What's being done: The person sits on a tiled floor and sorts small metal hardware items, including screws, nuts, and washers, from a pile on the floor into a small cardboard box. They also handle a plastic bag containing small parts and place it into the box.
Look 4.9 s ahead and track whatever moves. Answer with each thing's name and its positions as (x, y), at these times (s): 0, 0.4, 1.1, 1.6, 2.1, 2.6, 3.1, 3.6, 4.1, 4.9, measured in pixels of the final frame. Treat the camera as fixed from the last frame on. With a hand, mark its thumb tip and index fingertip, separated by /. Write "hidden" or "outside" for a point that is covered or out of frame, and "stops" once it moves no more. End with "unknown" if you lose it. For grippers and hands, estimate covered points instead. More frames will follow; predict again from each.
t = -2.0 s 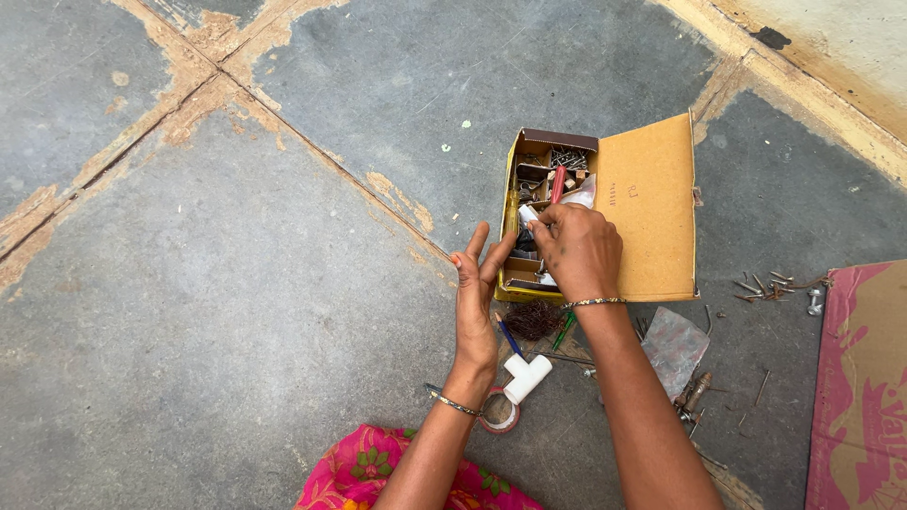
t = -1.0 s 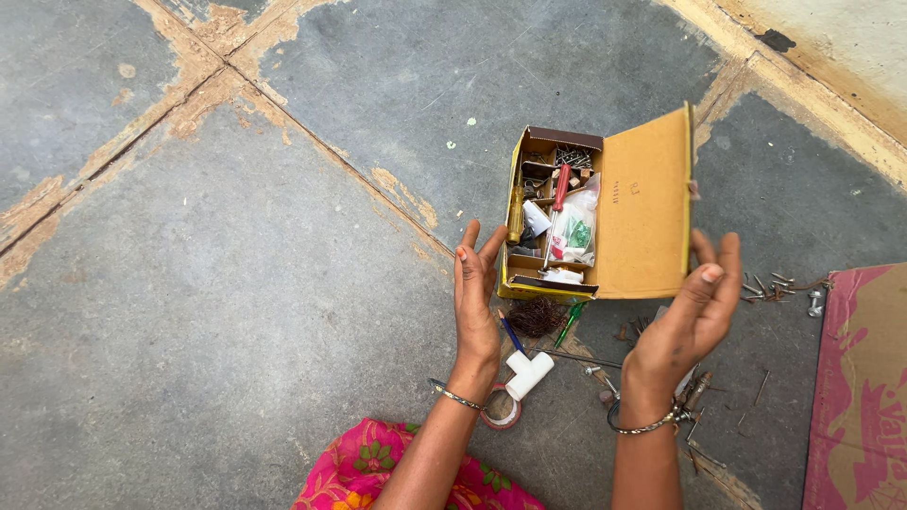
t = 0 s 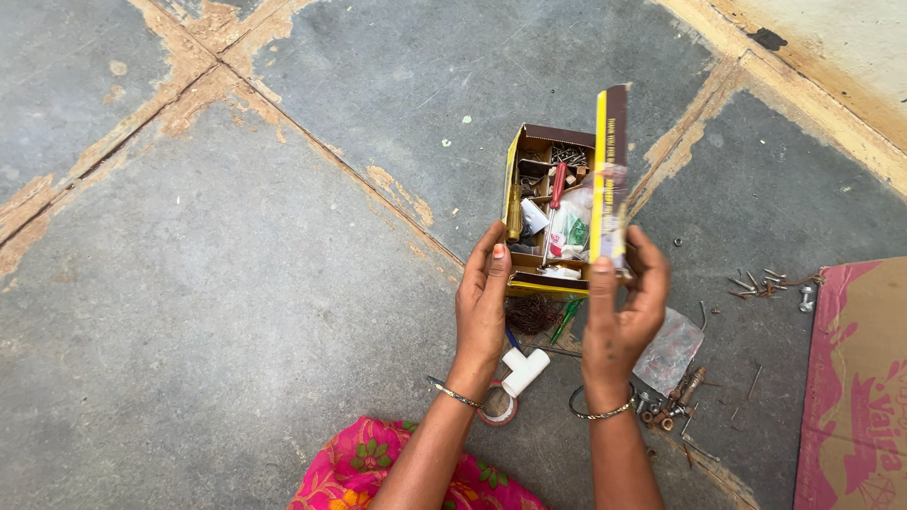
left hand: (501, 251)/(501, 226) (525, 277)/(523, 236) (495, 253)/(495, 226) (497, 251)/(491, 224) (523, 266)/(507, 258) (514, 261)/(507, 243) (513, 269)/(513, 238) (521, 269)/(522, 233) (575, 292)/(557, 233) (561, 281)/(563, 247)
right hand: (599, 258)/(626, 231) (707, 276)/(704, 246) (503, 266)/(510, 227) (522, 270)/(531, 237) (555, 281)/(539, 260) (502, 223)/(550, 163) (681, 198)/(666, 167) (669, 234)/(689, 219) (644, 153)/(643, 137) (594, 123)/(589, 102)

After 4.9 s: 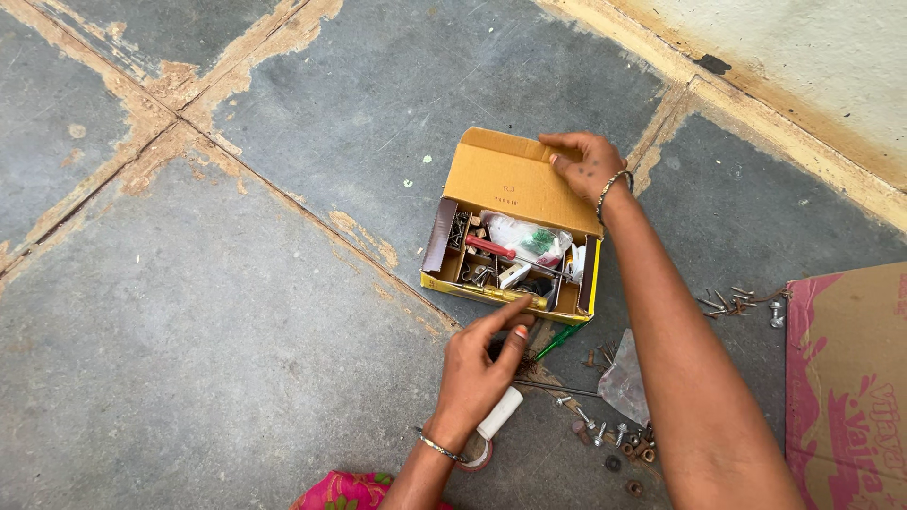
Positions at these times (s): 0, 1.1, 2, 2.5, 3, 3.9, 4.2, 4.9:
small yellow and brown cardboard box: (512, 259) (519, 259) (541, 282) stops
small clear plastic bag with faded red print: (624, 378) (624, 378) (624, 378) (624, 378) (604, 398) (632, 416) (624, 400) (613, 392)
left hand: (525, 331)/(525, 294) (440, 283)/(427, 247) (616, 439)/(629, 396) (603, 440)/(603, 408) (605, 402)/(595, 411) (636, 458)/(639, 450) (670, 466)/(648, 431) (628, 418)/(637, 393)
right hand: (551, 163)/(544, 143) (614, 285)/(622, 263) (724, 450)/(717, 429) (642, 452)/(657, 423) (642, 485)/(639, 478) (676, 443)/(661, 442) (660, 444)/(657, 444) (673, 447)/(673, 427)

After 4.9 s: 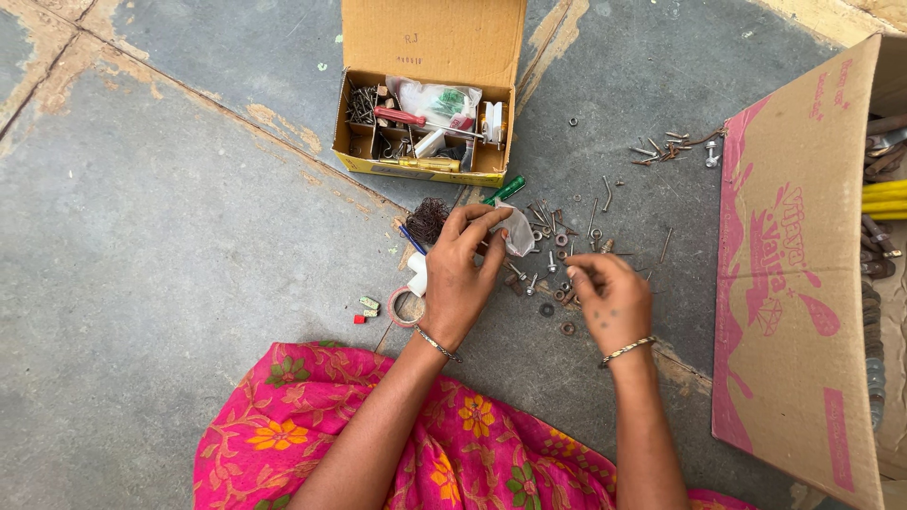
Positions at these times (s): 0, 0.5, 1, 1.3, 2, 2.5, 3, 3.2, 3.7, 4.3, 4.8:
small clear plastic bag with faded red print: (513, 231) (514, 233) (543, 238) (548, 243) (530, 246) (541, 255) (545, 262) (548, 263) (551, 259) (543, 258) (539, 256)
silver bolt with wide washer: hidden hidden (603, 247) (588, 246) (612, 269) (614, 264) (617, 259) (618, 256) (561, 239) hidden hidden
silver bolt with nut: hidden hidden hidden hidden hidden hidden (619, 256) (618, 256) (617, 257) (616, 258) (599, 243)
left hand: (503, 235)/(507, 209) (504, 236)/(507, 208) (523, 254)/(523, 225) (535, 263)/(541, 230) (521, 261)/(530, 223) (528, 270)/(540, 230) (533, 279)/(546, 239) (535, 281)/(548, 239) (546, 285)/(553, 237) (538, 281)/(546, 232) (535, 283)/(544, 230)
right hand: (569, 271)/(572, 255) (519, 284)/(530, 267) (623, 245)/(603, 234) (595, 259)/(587, 236) (607, 279)/(613, 259) (610, 269)/(615, 262) (625, 261)/(634, 244) (625, 248)/(643, 233) (556, 264)/(575, 243) (615, 269)/(630, 254) (607, 263)/(616, 244)

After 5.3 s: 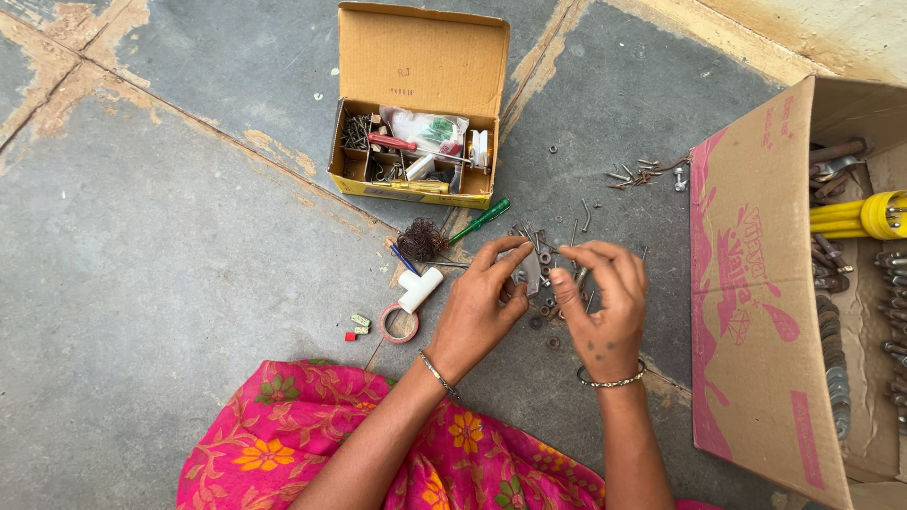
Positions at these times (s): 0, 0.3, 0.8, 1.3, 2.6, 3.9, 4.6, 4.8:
small clear plastic bag with faded red print: (529, 269) (517, 263) (517, 263) (519, 265) (519, 265) (478, 237) (504, 253) (488, 241)
round-headed silver bolt: (547, 278) (547, 278) (542, 279) (584, 257) hidden hidden hidden hidden
left hand: (523, 294)/(530, 245) (513, 287)/(520, 237) (514, 287)/(519, 237) (512, 289)/(520, 238) (517, 287)/(520, 237) (475, 253)/(474, 209) (496, 271)/(502, 224) (479, 257)/(483, 212)
right hand: (552, 272)/(565, 254) (587, 269)/(590, 260) (537, 296)/(550, 278) (581, 268)/(591, 248) (544, 272)/(551, 241) (612, 301)/(614, 293) (567, 303)/(580, 294) (575, 293)/(580, 286)

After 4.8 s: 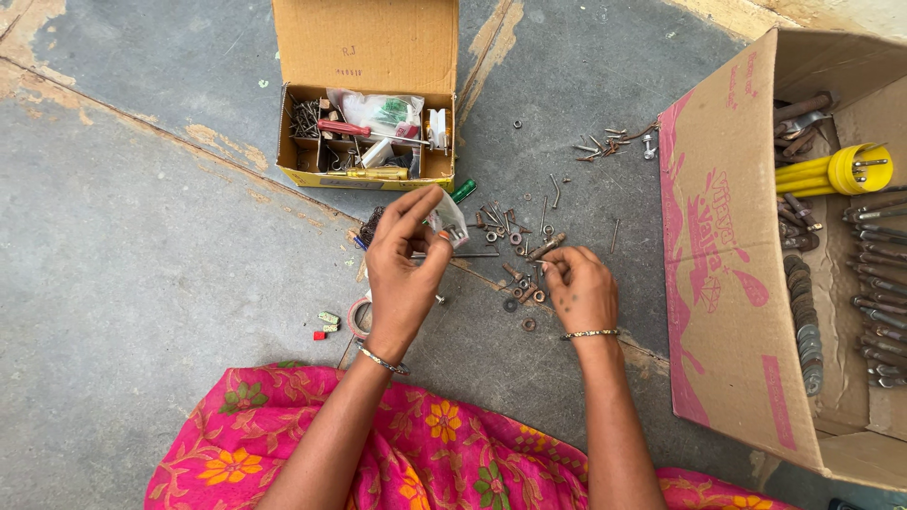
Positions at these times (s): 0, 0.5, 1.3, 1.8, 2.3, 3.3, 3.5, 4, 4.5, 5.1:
small clear plastic bag with faded red print: (448, 220) (399, 194) (560, 199) (532, 211) (575, 279) (771, 443) (807, 442) (808, 400) (768, 361) (671, 287)
thick silver bolt with nut: (649, 146) (649, 146) (649, 146) hidden hidden outside hidden hidden outside hidden
left hand: (440, 237)/(440, 190) (394, 211)/(387, 164) (547, 218)/(561, 168) (523, 227)/(533, 179) (565, 299)/(573, 241) (768, 475)/(791, 351) (808, 476)/(827, 341) (810, 435)/(835, 304) (762, 398)/(782, 278) (663, 315)/(673, 220)
right hand: (547, 267)/(552, 260) (560, 256)/(559, 246) (595, 187)/(625, 132) (605, 180)/(606, 163) (591, 253)/(596, 233) outside outside outside outside (881, 246)/(837, 232)

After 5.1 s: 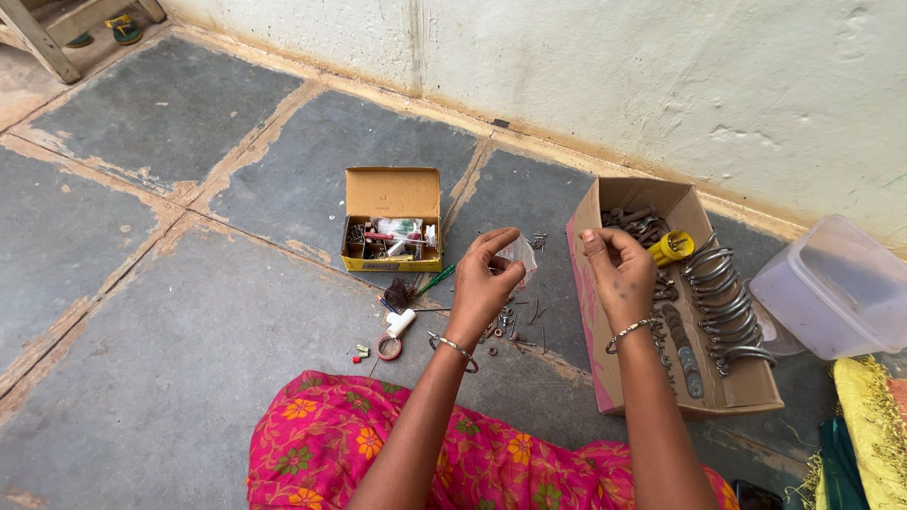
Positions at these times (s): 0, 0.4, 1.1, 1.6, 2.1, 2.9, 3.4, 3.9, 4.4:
small clear plastic bag with faded red print: (520, 258) (484, 272) (470, 295) (477, 301) (491, 300) (540, 282) (446, 287) (412, 286) (442, 296)
short silver bolt: (434, 329) (434, 329) (434, 329) (434, 329) (434, 329) (434, 329) (471, 324) (508, 319) (544, 314)
left hand: (517, 267)/(517, 233) (483, 281)/(481, 254) (473, 304)/(468, 279) (480, 309)/(477, 282) (493, 304)/(487, 280) (400, 287)/(395, 272) (440, 298)/(430, 280) (419, 294)/(416, 301) (446, 303)/(442, 306)
right hand: (586, 234)/(583, 236) (542, 309)/(541, 304) (531, 311)/(537, 312) (537, 311)/(544, 308) (493, 323)/(497, 306) (546, 281)/(549, 284) (456, 286)/(457, 287) (458, 331)/(444, 320) (543, 314)/(547, 307)

